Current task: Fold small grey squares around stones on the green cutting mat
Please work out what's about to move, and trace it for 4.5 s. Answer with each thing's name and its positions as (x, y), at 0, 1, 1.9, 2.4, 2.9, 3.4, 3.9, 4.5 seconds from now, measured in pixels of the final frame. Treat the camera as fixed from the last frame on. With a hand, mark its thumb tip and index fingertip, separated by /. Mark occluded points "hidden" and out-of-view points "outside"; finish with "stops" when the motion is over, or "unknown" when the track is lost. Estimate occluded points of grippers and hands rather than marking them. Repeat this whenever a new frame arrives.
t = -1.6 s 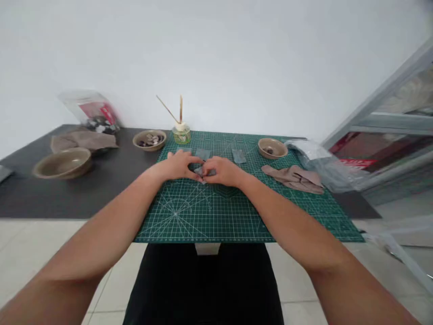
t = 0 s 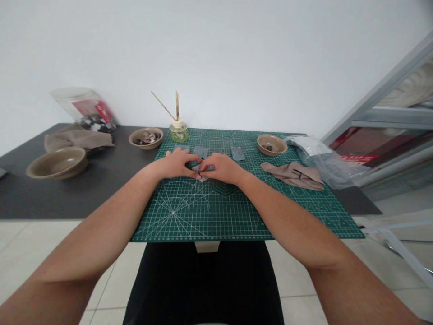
left hand: (201, 179)/(201, 166) (203, 171)/(202, 169) (203, 173)/(200, 170) (204, 172)/(201, 171) (203, 172)/(200, 170) (202, 172)/(202, 170) (204, 169)/(205, 165) (199, 177)/(201, 169)
right hand: (201, 176)/(201, 176) (207, 174)/(204, 163) (206, 178)/(203, 166) (206, 177)/(202, 166) (205, 180)/(202, 166) (205, 180)/(202, 167) (205, 180)/(203, 165) (203, 173)/(203, 172)

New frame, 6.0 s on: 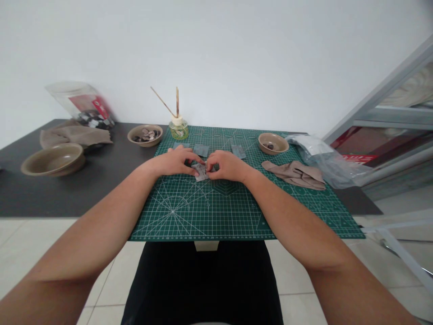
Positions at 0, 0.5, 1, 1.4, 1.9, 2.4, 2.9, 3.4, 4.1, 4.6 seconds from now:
grey sandpaper square with brownish face: (202, 172) (201, 171) (204, 173) (205, 171) (206, 164) (211, 148) (213, 143) (214, 148) (217, 147) (219, 147)
grey sandpaper square: (201, 150) (201, 150) (201, 150) (201, 150) (201, 150) (201, 150) (201, 150) (201, 149) (202, 142) (203, 169)
small dark stone: (198, 167) (198, 166) (199, 166) (198, 155) (188, 139) (179, 132) hidden hidden hidden (195, 148)
left hand: (198, 175)/(202, 166) (198, 175)/(201, 167) (200, 172)/(201, 166) (201, 161)/(201, 157) (191, 141)/(188, 136) (174, 133)/(181, 130) (196, 155)/(194, 147) (199, 155)/(197, 148) (191, 141)/(190, 146) (197, 151)/(201, 148)
right hand: (208, 176)/(209, 175) (205, 174)/(207, 174) (201, 173)/(202, 163) (204, 181)/(204, 165) (209, 161)/(210, 155) (213, 152)/(216, 151) (219, 145)/(213, 138) (221, 150)/(216, 146) (207, 152)/(206, 139) (206, 170)/(203, 162)

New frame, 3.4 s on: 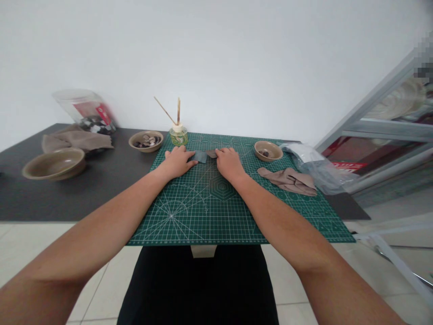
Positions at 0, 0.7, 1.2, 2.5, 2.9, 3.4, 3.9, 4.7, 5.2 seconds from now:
grey sandpaper square: (200, 156) (202, 151) (202, 175) (202, 174) (213, 157) (203, 158) stops
left hand: (197, 161)/(195, 154) (190, 148)/(189, 152) (196, 158)/(200, 154) (200, 165)/(199, 160) (197, 155)/(191, 152) (201, 158)/(195, 157) stops
right hand: (218, 156)/(214, 152) (206, 158)/(204, 146) (204, 175)/(201, 168) (199, 185)/(201, 170) (209, 159)/(206, 157) (203, 162)/(192, 152) (205, 161)/(196, 150) (204, 161)/(196, 151) (206, 160)/(199, 146)

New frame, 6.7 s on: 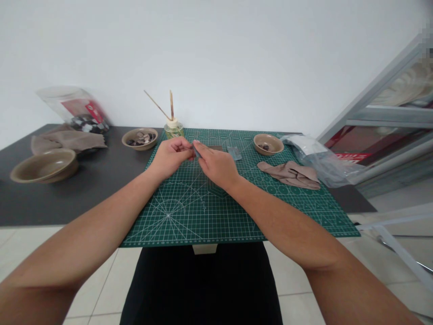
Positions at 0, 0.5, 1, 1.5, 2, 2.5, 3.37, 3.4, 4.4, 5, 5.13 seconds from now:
left hand: (195, 154)/(190, 152) (196, 151)/(190, 143) (200, 155)/(194, 152) (200, 157)/(193, 155) (199, 156)/(192, 152) stops

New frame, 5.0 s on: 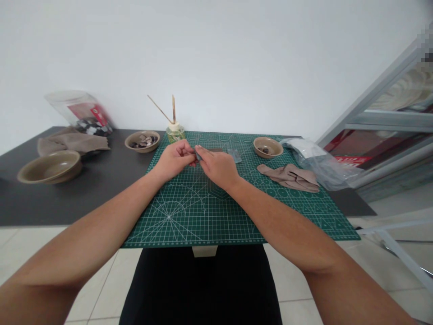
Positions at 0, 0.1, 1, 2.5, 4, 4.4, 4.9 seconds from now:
grey sandpaper square: (198, 155) (200, 154) (200, 154) (198, 154) (197, 155) (206, 151) (208, 154)
left hand: (198, 158)/(190, 155) (198, 157)/(190, 154) (195, 153)/(187, 150) (197, 157)/(188, 154) (198, 157)/(190, 153) (196, 152)/(192, 145) (199, 156)/(194, 149)

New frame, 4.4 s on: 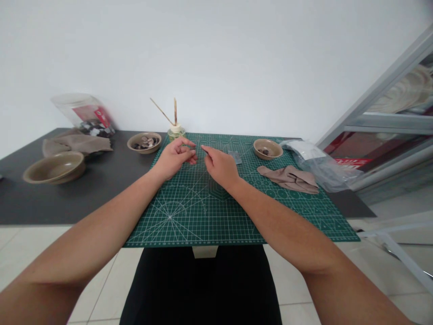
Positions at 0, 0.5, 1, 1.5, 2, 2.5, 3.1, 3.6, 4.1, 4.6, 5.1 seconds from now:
small dark stone: (192, 149) (196, 152) (196, 153) (198, 154) (197, 157) (197, 157) (197, 158) (198, 155) (199, 153) (200, 157) (199, 158)
left hand: (197, 153)/(193, 146) (199, 157)/(195, 150) (200, 158)/(196, 150) (200, 160)/(196, 153) (201, 164)/(196, 157) (201, 164)/(196, 157) (201, 165)/(196, 158) (202, 163)/(196, 154) (201, 159)/(196, 151) (202, 162)/(195, 153) (202, 163)/(195, 152)
right hand: (207, 155)/(201, 146) (205, 155)/(200, 149) (202, 157)/(198, 153) (202, 157)/(198, 153) (199, 159)/(200, 157) stops

